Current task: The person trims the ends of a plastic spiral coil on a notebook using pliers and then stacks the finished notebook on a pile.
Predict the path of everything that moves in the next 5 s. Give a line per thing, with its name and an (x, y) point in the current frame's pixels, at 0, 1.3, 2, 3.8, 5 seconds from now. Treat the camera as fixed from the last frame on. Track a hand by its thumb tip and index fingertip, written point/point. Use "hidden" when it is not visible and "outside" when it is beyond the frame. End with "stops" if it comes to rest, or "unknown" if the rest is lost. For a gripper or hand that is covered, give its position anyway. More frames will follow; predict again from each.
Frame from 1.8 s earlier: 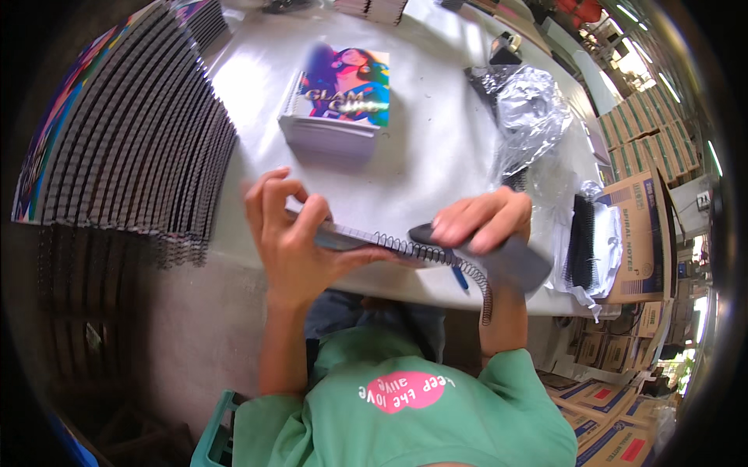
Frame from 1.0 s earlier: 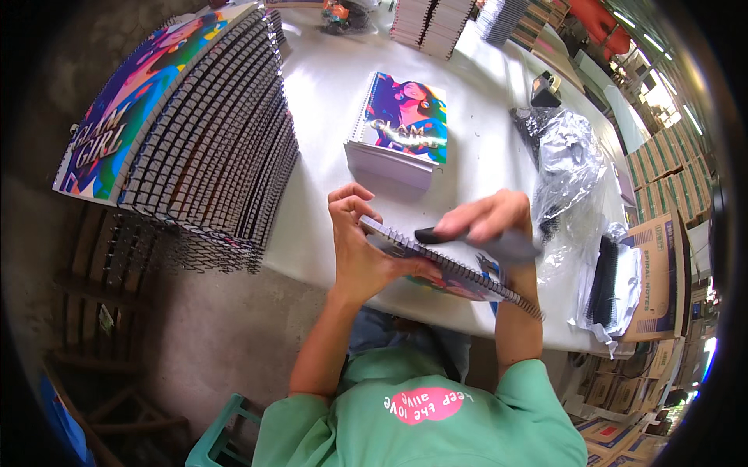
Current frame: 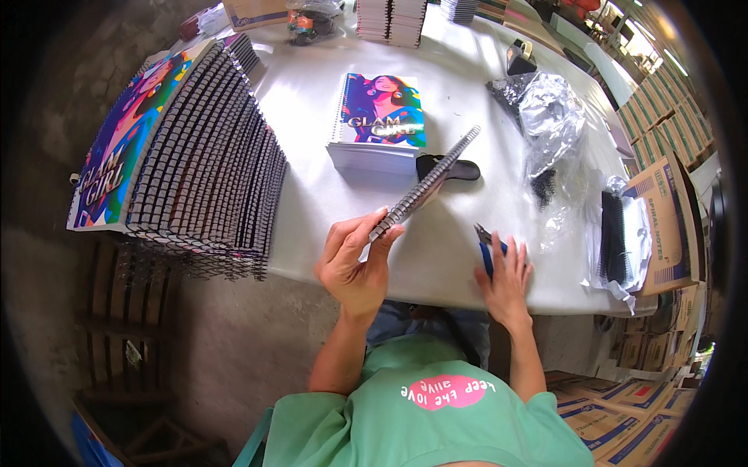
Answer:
blue-handled pliers: (489, 248) (471, 248) (494, 253) stops
Glam Girl notebook: (423, 188) (402, 199) outside (137, 118) (137, 118)
Glam Girl notebook: (381, 110) (381, 110) (381, 110) (412, 106) (474, 102)
left hand: (397, 227)/(381, 209) (345, 216)/(301, 193) unknown
right hand: (484, 269)/(496, 236) (466, 266)/(474, 237) unknown

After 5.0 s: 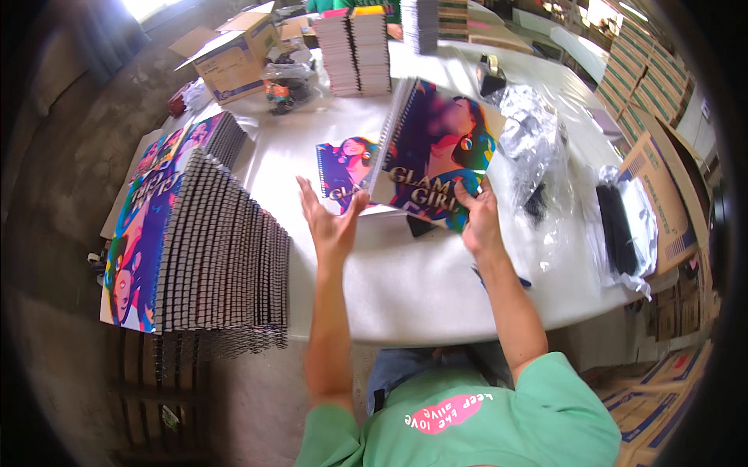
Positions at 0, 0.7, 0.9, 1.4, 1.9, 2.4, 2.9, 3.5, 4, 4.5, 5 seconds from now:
black rubber pad: (421, 225) (421, 225) (421, 225) (421, 225) (421, 225) (421, 225) (421, 225) (443, 219) (527, 265) (482, 295) (440, 245)
Glam Girl notebook: (438, 154) (401, 297) (402, 287) (410, 293) (413, 295) (418, 289) (426, 293) (424, 295) (416, 295) (419, 292) (446, 291)
black plastic spiral coil: hidden hidden hidden hidden (530, 270) (524, 265) (537, 288) (523, 304) (513, 305) (489, 299) (470, 289)
left hand: (360, 196)/(309, 175) (393, 309)/(361, 284) (391, 290)/(349, 278) (449, 294)/(452, 287) (467, 295)/(470, 276) (472, 288)/(471, 270) (478, 289)/(453, 274) (479, 302)/(445, 301) (479, 302)/(448, 283) (438, 293)/(393, 282) (448, 296)/(394, 278)
right hand: (452, 187)/(458, 169) (449, 304)/(457, 287) (447, 302)/(455, 282) (604, 209)/(604, 198) (513, 280)/(507, 270) (514, 277)/(508, 267) (519, 286)/(515, 268) (469, 221)/(456, 211) (499, 268)/(491, 264) (476, 265)/(461, 261) (458, 256)/(446, 256)

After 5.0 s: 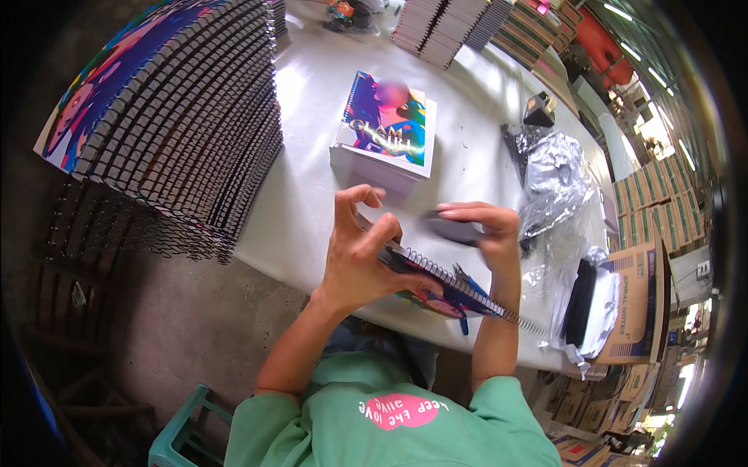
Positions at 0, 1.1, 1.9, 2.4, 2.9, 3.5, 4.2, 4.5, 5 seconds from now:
black rubber pad: (456, 229) (356, 208) stops
blue-handled pliers: (465, 292) (464, 303) (420, 282) (403, 315) (460, 288) stops
Glam Girl notebook: (430, 278) (418, 246) (432, 217) (441, 217) (463, 263) (145, 58) (132, 43) stops
Glam Girl notebook: (386, 118) (386, 118) (386, 118) (386, 118) (386, 118) (386, 118) (392, 121) (411, 134) (441, 129)
black plastic spiral coil: (462, 287) (431, 233) (434, 209) (443, 209) (472, 218) hidden hidden hidden hidden
left hand: (432, 284)/(390, 239) (379, 238)/(369, 220) (389, 253)/(389, 224) (385, 257)/(394, 234) (305, 274)/(313, 239) (46, 117)/(67, 97) (355, 123)/(317, 110) (393, 147)/(373, 124) (397, 99)/(412, 114)
right hand: (462, 248)/(452, 242) (450, 311)/(472, 289) (406, 308)/(413, 272) (422, 320)/(406, 290) (497, 271)/(503, 238) outside (434, 126)/(421, 141) (429, 139)/(428, 142) (469, 146)/(464, 135)

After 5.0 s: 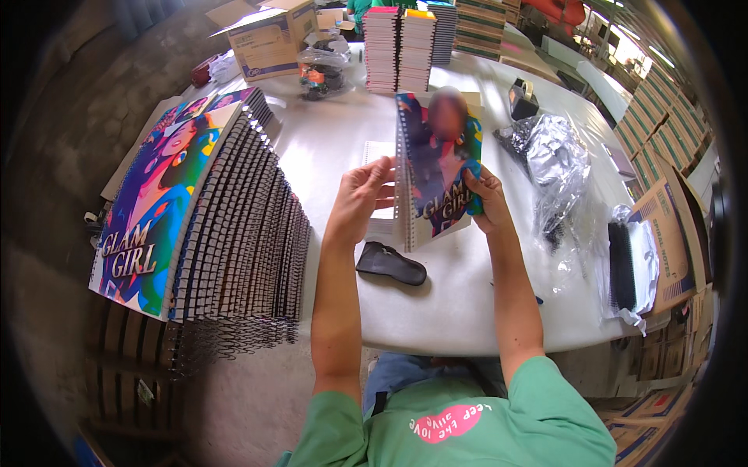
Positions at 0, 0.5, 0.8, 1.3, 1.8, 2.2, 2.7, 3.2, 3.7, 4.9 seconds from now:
black rubber pad: (390, 264) (390, 264) (390, 264) (390, 264) (390, 264) (390, 264) (390, 264) (390, 264) (390, 264) (377, 255)
Glam Girl notebook: (437, 169) (450, 173) (489, 176) (460, 291) (449, 307) (466, 321) (459, 315) (463, 314) (460, 311) (436, 335)
black plastic spiral coil: hidden hidden hidden hidden hidden hidden (610, 228) (538, 306) (538, 323) (529, 361)
Glam Girl cover sheet: hidden (390, 153) (389, 186) (399, 188) stops
left hand: (390, 161)/(407, 167) (405, 173)/(397, 175) (396, 170)/(337, 151) (400, 308)/(375, 279) (413, 313)/(383, 290) (487, 329)/(469, 327) (493, 325)/(500, 307) (498, 322)/(506, 303) (501, 321)/(513, 300) (474, 347)/(457, 344)
right hand: (467, 172)/(459, 163) (475, 186)/(470, 181) (509, 192)/(508, 183) (503, 302)/(511, 273) (467, 316)/(484, 292) (615, 247)/(618, 245) (608, 236)/(607, 221) (541, 304)/(536, 295) (533, 331)/(529, 318) (391, 280)/(385, 255)

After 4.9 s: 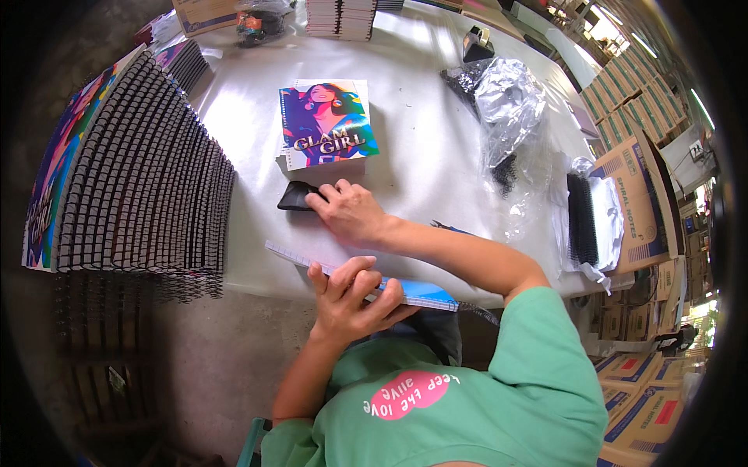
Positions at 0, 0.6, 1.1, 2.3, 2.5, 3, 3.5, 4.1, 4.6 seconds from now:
black rubber pad: (304, 196) (447, 258) (497, 297) (463, 260) (450, 249) (458, 190) (385, 208) stops
Glam Girl notebook: (362, 280) (362, 268) (355, 257) (361, 246) (361, 245) (361, 244) (357, 232) (354, 232) (352, 250)
black plastic spiral coil: (477, 312) (469, 291) (417, 274) (480, 273) (470, 274) (484, 282) (443, 224) (432, 235) (464, 275)
left hand: (412, 295)/(391, 290) (420, 284)/(389, 281) (424, 277)/(385, 238) (420, 270)/(387, 258) (420, 268)/(387, 256) (416, 260)/(386, 248) (412, 237)/(390, 235) (402, 240)/(388, 233) (398, 265)/(360, 250)
right hand: (321, 223)/(314, 197) (456, 260)/(448, 258) (458, 262)/(448, 263) (466, 261)/(451, 252) (458, 247)/(442, 241) (460, 211)/(457, 178) (439, 227)/(446, 217) (417, 247)/(426, 236) (436, 239)/(401, 208)

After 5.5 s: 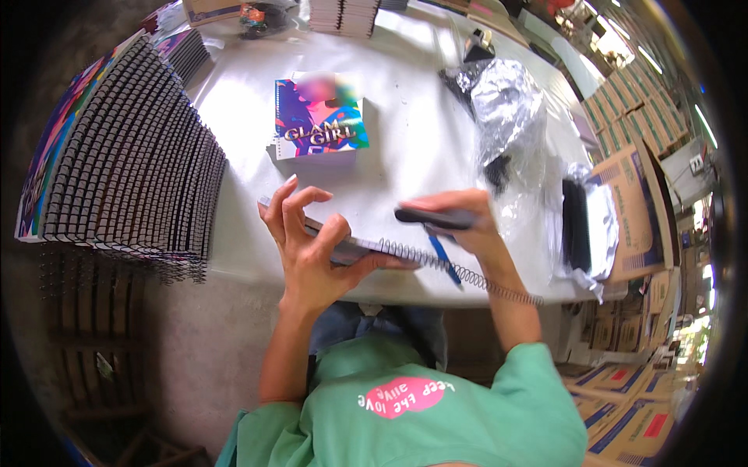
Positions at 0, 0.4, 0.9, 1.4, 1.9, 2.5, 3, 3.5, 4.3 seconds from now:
black rubber pad: (436, 217) (401, 195) (408, 224) (327, 206) (471, 113) (476, 214) (571, 255) (350, 215) (339, 169)
Glam Girl notebook: (348, 243) (355, 238) (347, 230) (363, 239) (358, 219) (366, 229) (360, 244) (368, 243) (373, 243)
black plastic spiral coil: (458, 271) (428, 254) (407, 246) (405, 243) (377, 187) (398, 204) (408, 248) (406, 244) (381, 230)
left hand: (378, 254)/(339, 237) (372, 246)/(327, 222) (367, 236)/(311, 208) (363, 247)/(281, 209) (322, 221)/(284, 214) (320, 217)/(305, 208) (333, 230)/(312, 209) (327, 224)/(289, 190) (313, 217)/(290, 191)
right hand: (437, 236)/(430, 219) (404, 225)/(385, 214) (389, 208)/(374, 201) (362, 207)/(338, 191) (472, 156)/(480, 109) (455, 259)/(471, 219) (568, 272)/(546, 233) (380, 215)/(352, 199) (374, 182)/(357, 154)

